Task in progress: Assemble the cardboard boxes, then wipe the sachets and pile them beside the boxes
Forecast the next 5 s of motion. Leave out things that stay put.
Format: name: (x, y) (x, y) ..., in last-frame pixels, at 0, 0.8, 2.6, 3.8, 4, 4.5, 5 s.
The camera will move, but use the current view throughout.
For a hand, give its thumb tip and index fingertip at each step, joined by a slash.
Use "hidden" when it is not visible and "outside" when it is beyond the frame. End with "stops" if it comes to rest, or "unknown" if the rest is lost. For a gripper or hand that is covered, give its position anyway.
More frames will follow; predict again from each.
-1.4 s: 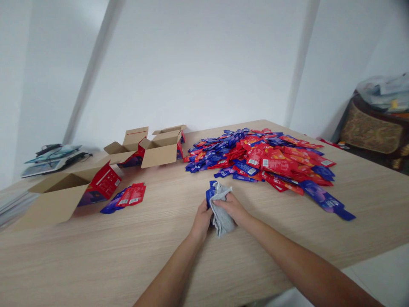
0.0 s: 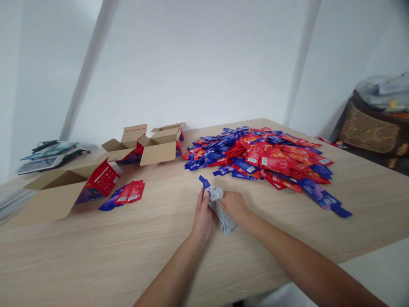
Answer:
grey cloth: (220, 210) (216, 197) (225, 205) (211, 195) (218, 195) (221, 200) (206, 202)
blue sachet: (206, 185) (210, 214) hidden (132, 194) stops
blue sachet: hidden hidden hidden hidden (202, 193) (208, 188) (213, 185)
left hand: (208, 193)/(208, 190) (211, 195)/(218, 196) unknown
right hand: (216, 200)/(216, 201) (212, 199)/(206, 190) (220, 188)/(217, 188) (210, 203)/(203, 189) (214, 198)/(210, 189) (219, 196)/(216, 194) (206, 209)/(198, 195)

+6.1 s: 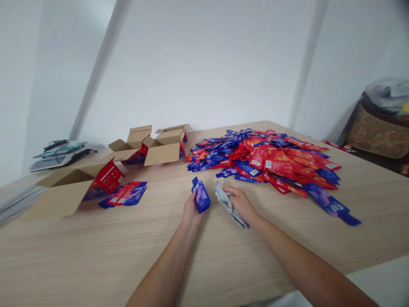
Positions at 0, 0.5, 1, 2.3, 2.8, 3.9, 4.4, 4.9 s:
grey cloth: (228, 204) (208, 194) (230, 192) (213, 200) (225, 205) (225, 204) (223, 203) (225, 200)
blue sachet: (201, 196) (203, 205) (212, 202) (205, 189) (215, 198) (145, 192) (134, 195) (134, 195)
left hand: (198, 191)/(202, 188) (205, 193)/(214, 189) (207, 192)/(215, 190) (206, 193)/(215, 192) (214, 193)/(215, 192) (149, 204)/(159, 192) (156, 187)/(160, 178) (204, 174)/(200, 168)
right hand: (226, 196)/(217, 192) (211, 208)/(204, 192) (229, 186)/(222, 188) (210, 206)/(207, 191) (220, 193)/(216, 196) (220, 196)/(221, 203) (219, 195)/(217, 200) (221, 192)/(219, 196)

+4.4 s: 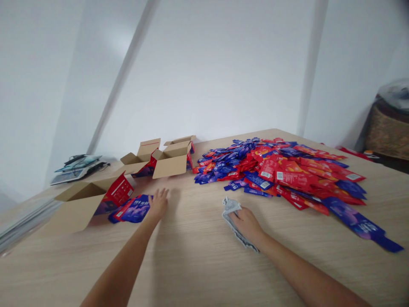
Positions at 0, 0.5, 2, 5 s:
grey cloth: (234, 219) (235, 216) (247, 201) hidden
blue sachet: hidden (207, 177) (231, 213) (221, 229)
left hand: (165, 200)/(169, 190) (212, 186)/(208, 180) (226, 209)/(229, 206) (225, 206)/(232, 207)
right hand: (229, 210)/(227, 215) (231, 206)/(229, 211) (246, 196)/(241, 187) unknown

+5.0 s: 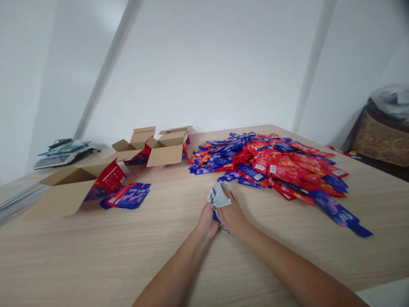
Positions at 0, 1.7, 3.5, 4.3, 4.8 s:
grey cloth: hidden (227, 216) (214, 200) (219, 194) (223, 213)
blue sachet: (216, 214) (136, 187) (144, 192) stops
blue sachet: hidden hidden (213, 214) (220, 214) (203, 193)
left hand: (218, 195)/(226, 196) (141, 193)/(142, 184) (211, 194)/(217, 196) (216, 196)/(222, 194) (203, 193)/(204, 188)

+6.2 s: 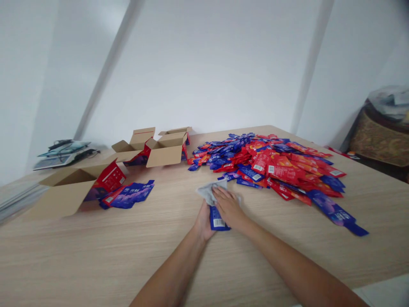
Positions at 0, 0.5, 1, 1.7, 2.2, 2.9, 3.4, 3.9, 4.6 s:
grey cloth: (211, 193) (206, 198) (231, 204) (224, 197) (231, 202) (231, 200) (230, 198) (224, 196) (207, 197)
blue sachet: (218, 217) (211, 211) (201, 199) (219, 207) (196, 191) (135, 185) (145, 191) stops
blue sachet: (194, 167) (194, 167) (194, 167) (194, 167) (194, 167) (194, 167) (196, 166) (211, 205) (220, 183)
left hand: (212, 197)/(220, 197) (206, 194)/(213, 189) (192, 189)/(202, 189) (216, 196)/(214, 197) (203, 202)/(206, 191) (145, 191)/(153, 182) (200, 171)/(199, 167) (211, 203)/(205, 199) (209, 192)/(216, 193)
right hand: (216, 203)/(210, 192) (217, 211)/(203, 202) (233, 196)/(224, 191) (226, 193)/(224, 192) (229, 192)/(229, 195) (231, 188)/(231, 185) (231, 188)/(230, 184) (227, 194)/(226, 182) (213, 208)/(206, 195)

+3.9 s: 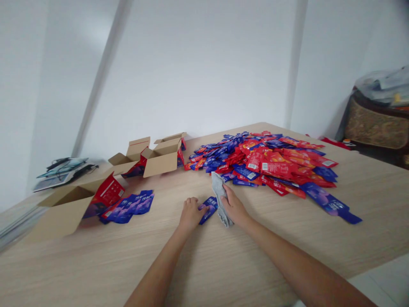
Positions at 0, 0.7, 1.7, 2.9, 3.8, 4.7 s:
grey cloth: (221, 200) (204, 203) (210, 222) hidden (230, 200) (225, 209)
blue sachet: (208, 210) (214, 187) (198, 198) (205, 199) (186, 197) (134, 199)
left hand: (209, 208)/(203, 204) (205, 197)/(213, 198) (197, 199)/(200, 195) (206, 199)/(208, 194) (191, 196)/(189, 197) (141, 210)/(147, 201)
right hand: (223, 197)/(222, 185) (211, 212)/(202, 200) (218, 215)/(204, 217) unknown

